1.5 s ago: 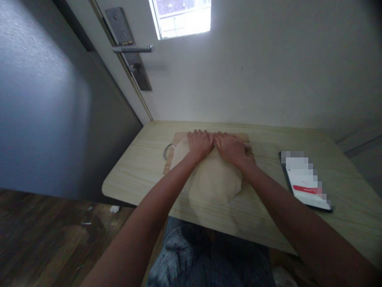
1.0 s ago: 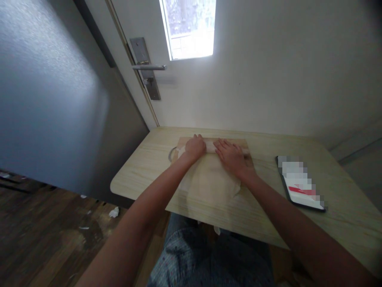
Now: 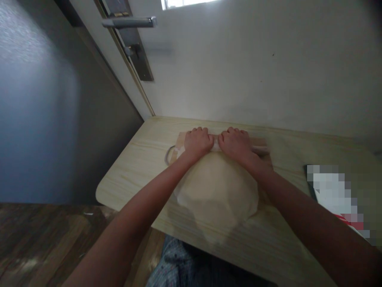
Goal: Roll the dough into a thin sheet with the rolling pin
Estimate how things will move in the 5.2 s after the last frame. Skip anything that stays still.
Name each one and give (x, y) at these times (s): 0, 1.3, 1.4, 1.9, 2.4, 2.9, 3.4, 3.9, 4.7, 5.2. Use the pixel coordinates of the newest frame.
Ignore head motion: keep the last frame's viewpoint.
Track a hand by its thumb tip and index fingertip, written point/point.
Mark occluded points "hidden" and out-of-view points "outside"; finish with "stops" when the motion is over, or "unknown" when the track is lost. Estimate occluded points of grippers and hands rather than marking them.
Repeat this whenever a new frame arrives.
wooden rolling pin: (227, 146) (227, 141) (227, 142) (225, 156) (224, 163) (227, 148) (226, 141) (226, 143) (224, 161) (226, 156)
left hand: (209, 135)/(205, 135) (208, 126)/(204, 129) (208, 130)/(203, 133) (209, 147)/(204, 147) (211, 156)/(202, 148) (211, 137)/(207, 141) (211, 123)/(204, 129) (209, 128)/(203, 134) (206, 152)/(202, 143) (209, 147)/(205, 143)
right hand: (221, 135)/(223, 139) (220, 127)/(222, 132) (220, 130)/(222, 135) (216, 150)/(217, 148) (216, 159)/(216, 152) (217, 138)/(216, 134) (218, 125)/(221, 130) (217, 130)/(220, 135) (214, 157)/(215, 148) (214, 154)/(215, 146)

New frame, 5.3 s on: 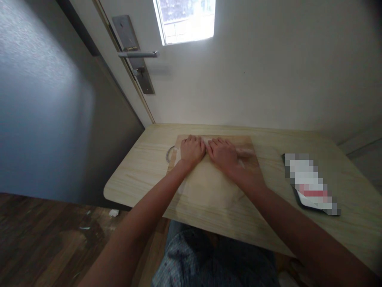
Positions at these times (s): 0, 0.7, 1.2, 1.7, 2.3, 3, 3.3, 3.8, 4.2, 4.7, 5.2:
wooden rolling pin: (218, 150) (219, 143) (219, 142) (218, 145) (218, 148) (218, 148) (218, 146) (219, 142) (218, 140) (219, 140) (218, 144)
left hand: (203, 142)/(200, 142) (203, 132)/(200, 137) (204, 130)/(200, 135) (204, 134)/(200, 139) (203, 140)/(200, 142) (204, 139)/(200, 142) (205, 137)/(202, 141) (204, 131)/(200, 136) (204, 128)/(200, 133) (204, 127)/(201, 131) (204, 134)/(201, 139)
right hand: (208, 146)/(209, 144) (211, 134)/(213, 138) (212, 132)/(214, 136) (211, 136)/(211, 140) (209, 144)/(208, 142) (209, 143)/(209, 142) (209, 139)/(210, 141) (211, 132)/(213, 137) (212, 130)/(214, 134) (212, 130)/(214, 134) (210, 135)/(211, 140)

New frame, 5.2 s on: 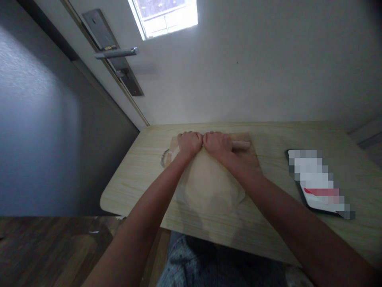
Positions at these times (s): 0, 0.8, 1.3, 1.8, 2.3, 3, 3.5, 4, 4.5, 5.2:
wooden rolling pin: (215, 144) (213, 149) (215, 148) (215, 147) (215, 146) (215, 146) (215, 146) (214, 146) (214, 150) (213, 159)
left hand: (199, 135)/(197, 139) (198, 142)/(196, 140) (198, 140)/(197, 142) (199, 138)/(197, 141) (200, 137)/(197, 141) (200, 136)/(197, 141) (200, 137)/(197, 140) (198, 138)/(196, 141) (197, 145)/(196, 137) (195, 152)/(193, 155)
right hand: (205, 136)/(208, 140) (203, 146)/(204, 143) (204, 144)/(205, 144) (204, 141)/(206, 142) (204, 139)/(207, 142) (204, 139)/(206, 142) (204, 139)/(206, 142) (204, 142)/(206, 144) (203, 149)/(203, 142) (206, 156)/(210, 158)

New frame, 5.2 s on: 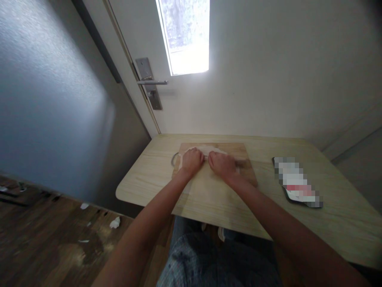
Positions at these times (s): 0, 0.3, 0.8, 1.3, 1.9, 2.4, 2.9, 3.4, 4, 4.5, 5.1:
wooden rolling pin: (215, 160) (216, 157) (217, 151) (218, 147) (218, 146) (217, 148) (216, 150) (216, 153) (216, 155) (217, 154) (217, 150)
left hand: (201, 154)/(199, 157) (203, 149)/(201, 147) (205, 142)/(202, 145) (205, 137)/(202, 137) (205, 135)/(202, 136) (204, 137)/(202, 139) (205, 141)/(201, 145) (204, 146)/(202, 149) (204, 148)/(202, 151) (205, 145)/(202, 149) (206, 142)/(203, 146)
right hand: (210, 156)/(212, 159) (211, 153)/(212, 155) (211, 144)/(212, 147) (211, 139)/(212, 142) (210, 137)/(213, 141) (211, 139)/(212, 143) (210, 142)/(212, 147) (209, 149)/(211, 151) (209, 152)/(210, 152) (210, 149)/(211, 151) (210, 142)/(212, 146)

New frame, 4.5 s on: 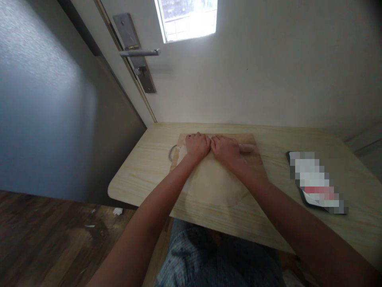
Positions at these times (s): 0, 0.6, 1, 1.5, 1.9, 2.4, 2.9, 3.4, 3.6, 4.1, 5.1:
wooden rolling pin: (221, 147) (221, 142) (221, 140) (221, 138) (222, 136) (221, 137) (220, 143) (220, 147) (220, 146) (224, 143) (243, 134)
left hand: (207, 137)/(204, 141) (208, 133)/(205, 137) (207, 129)/(204, 134) (208, 126)/(204, 130) (208, 123)/(204, 126) (207, 124)/(204, 127) (207, 133)/(203, 137) (207, 144)/(204, 137) (207, 159)/(202, 143) (204, 165)/(195, 148) unknown
right hand: (213, 142)/(213, 143) (214, 134)/(215, 137) (213, 130)/(216, 135) (214, 128)/(216, 131) (213, 124)/(216, 127) (213, 126)/(216, 130) (212, 135)/(213, 139) (211, 146)/(209, 140) (210, 150)/(208, 142) (217, 146)/(215, 139) (242, 139)/(246, 126)

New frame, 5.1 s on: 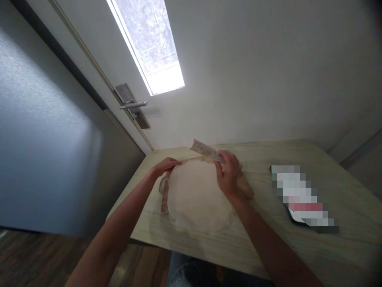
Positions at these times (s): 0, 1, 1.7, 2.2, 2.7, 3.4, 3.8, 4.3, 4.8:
wooden rolling pin: (217, 158) (246, 148) (235, 149) (232, 158) (231, 155) (237, 155) (242, 154) (233, 156) (221, 163)
dough sheet: hidden (202, 156) (199, 179) (202, 179) (202, 181) (190, 161) (202, 183) stops
right hand: (217, 162)/(218, 150) (243, 157)/(249, 147) (233, 159)/(239, 149) (231, 166)/(239, 157) (232, 165)/(239, 156) (236, 166)/(244, 157) (239, 166)/(249, 158) (233, 166)/(239, 156) (219, 167)/(219, 159)

